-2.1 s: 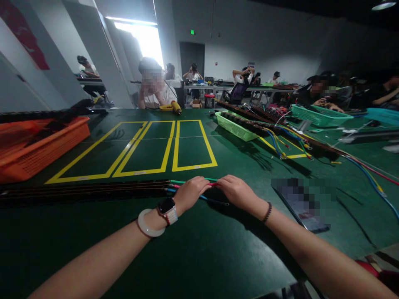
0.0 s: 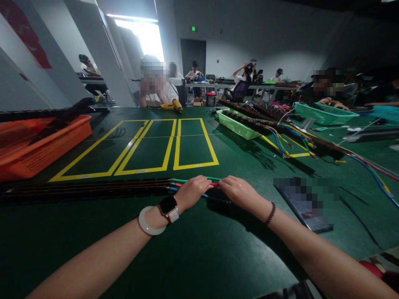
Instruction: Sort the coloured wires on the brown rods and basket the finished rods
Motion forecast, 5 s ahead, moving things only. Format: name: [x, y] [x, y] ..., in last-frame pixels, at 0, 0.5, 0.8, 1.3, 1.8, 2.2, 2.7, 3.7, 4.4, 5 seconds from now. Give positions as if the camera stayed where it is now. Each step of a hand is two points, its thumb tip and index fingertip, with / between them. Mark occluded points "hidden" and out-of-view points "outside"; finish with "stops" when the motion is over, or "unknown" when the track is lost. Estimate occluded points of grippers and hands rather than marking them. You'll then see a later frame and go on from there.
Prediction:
brown rod with green, red and blue wires: [100, 188] [101, 188] [99, 189] [98, 189] [97, 189] [99, 188] [99, 188] [101, 187] [88, 184] [70, 188]
left hand: [212, 187]/[211, 188] [212, 187]/[210, 189] [212, 188]/[209, 190] [211, 189]/[209, 190] [211, 189]/[209, 191] [212, 187]/[211, 187] [212, 187]/[210, 189] [210, 188]/[209, 186] [212, 191]/[213, 186] [196, 184]/[205, 189]
right hand: [219, 189]/[220, 190] [216, 186]/[222, 195] [214, 186]/[220, 196] [216, 187]/[217, 191] [216, 186]/[218, 193] [220, 191]/[218, 187] [216, 187]/[214, 190] [220, 187]/[222, 190] [227, 164]/[229, 168] [193, 184]/[194, 182]

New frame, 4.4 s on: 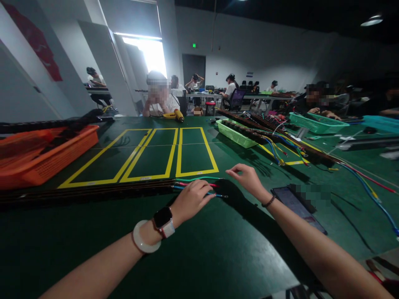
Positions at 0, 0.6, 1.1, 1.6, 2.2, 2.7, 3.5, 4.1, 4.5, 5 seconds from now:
brown rod with green, red and blue wires: [103, 189] [86, 194] [87, 196] [88, 196] [89, 194] [90, 194] [89, 193] [84, 192] [82, 195] [79, 193]
left hand: [213, 197]/[214, 192] [198, 190]/[206, 195] [196, 190]/[197, 187] [191, 187]/[195, 189] [192, 187]/[197, 190] [193, 187]/[198, 186] [192, 187]/[198, 189] stops
right hand: [226, 172]/[229, 175] [195, 191]/[196, 189] [193, 192]/[196, 192] [202, 193]/[208, 192] [201, 177]/[201, 175] [196, 188]/[207, 189] [197, 184]/[202, 183] [205, 190]/[210, 190] [213, 191]/[216, 191] [213, 180]/[215, 181]

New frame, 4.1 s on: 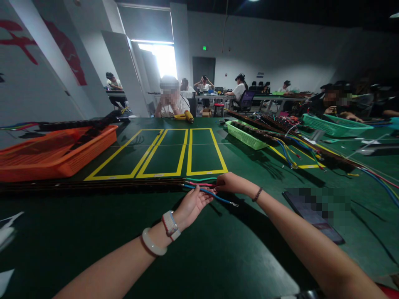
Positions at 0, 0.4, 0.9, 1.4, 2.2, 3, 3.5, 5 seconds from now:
brown rod with green, red and blue wires: [108, 184] [105, 187] [100, 184] [109, 185] [107, 187] [95, 188] [74, 195] [23, 196]
left hand: [201, 185]/[208, 187] [200, 184]/[207, 188] [200, 185]/[206, 188] [200, 184]/[207, 188] [206, 187]/[212, 190] [221, 199]/[219, 210] [229, 240]/[214, 243] [227, 237]/[216, 239]
right hand: [215, 189]/[219, 189] [222, 190]/[225, 190] [222, 180]/[224, 180] [222, 184]/[225, 182] [218, 192]/[210, 188] [214, 189]/[209, 183] [175, 193]/[177, 176] [189, 169]/[184, 156]

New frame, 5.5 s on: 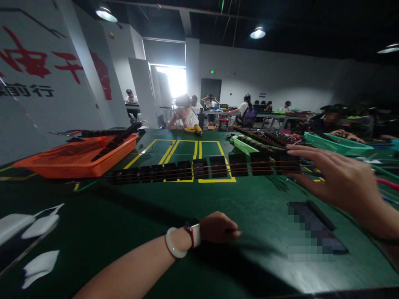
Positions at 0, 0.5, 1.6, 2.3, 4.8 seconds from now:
brown rod with green, red and blue wires: [203, 169] [297, 137] [264, 141] stops
brown rod with yellow, blue and purple wires: [117, 142] [117, 142] [117, 142] [117, 142] [108, 141]
left hand: [239, 235]/[226, 237] [242, 236]/[230, 238] [241, 231]/[230, 235] [227, 215]/[221, 219] [116, 148]/[100, 144]
right hand: [289, 171]/[290, 151] [394, 154]/outside [285, 152]/[296, 152] [198, 192]/[192, 186] unknown

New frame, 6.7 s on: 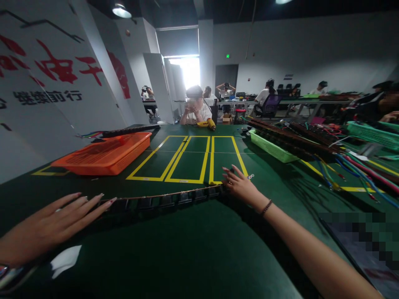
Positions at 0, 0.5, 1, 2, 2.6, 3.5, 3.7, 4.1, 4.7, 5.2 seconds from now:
brown rod with yellow, blue and purple wires: [163, 202] [177, 203] [174, 202] [171, 197] [173, 197] [171, 196] stops
left hand: [72, 224]/[102, 209] [114, 209]/[129, 199] [127, 203]/[135, 187] [183, 204]/[190, 192] [278, 289]/[290, 292] [237, 209]/[237, 203] [235, 204]/[234, 203] [232, 205]/[232, 207] [232, 207]/[237, 202] [230, 203]/[234, 203]
right hand: [229, 188]/[220, 183] [232, 193]/[230, 192] [221, 200]/[214, 193] [240, 213]/[237, 209] [234, 221]/[234, 219] [235, 207]/[236, 211] [233, 209]/[233, 212] [236, 214]/[237, 213] [238, 214]/[238, 211] [243, 214]/[239, 213]

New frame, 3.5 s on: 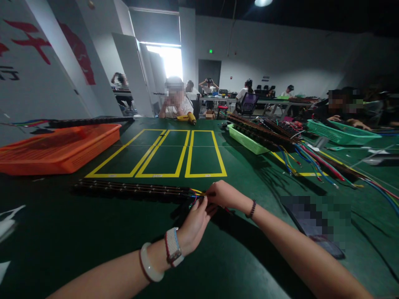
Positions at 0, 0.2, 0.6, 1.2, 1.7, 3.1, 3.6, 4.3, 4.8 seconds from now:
left hand: [208, 199]/[209, 193] [207, 195]/[206, 194] [204, 196]/[204, 198] [205, 198]/[209, 192] [203, 194]/[206, 194] [201, 193]/[207, 197] [200, 193]/[209, 198] [202, 193]/[209, 196] [204, 197]/[210, 204]
right hand: [208, 198]/[209, 202] [206, 200]/[207, 202] [208, 204]/[209, 203] [210, 204]/[211, 201] [215, 203]/[212, 203] [216, 197]/[219, 198] [214, 190]/[218, 188] [213, 200]/[221, 202] [214, 197]/[222, 198]

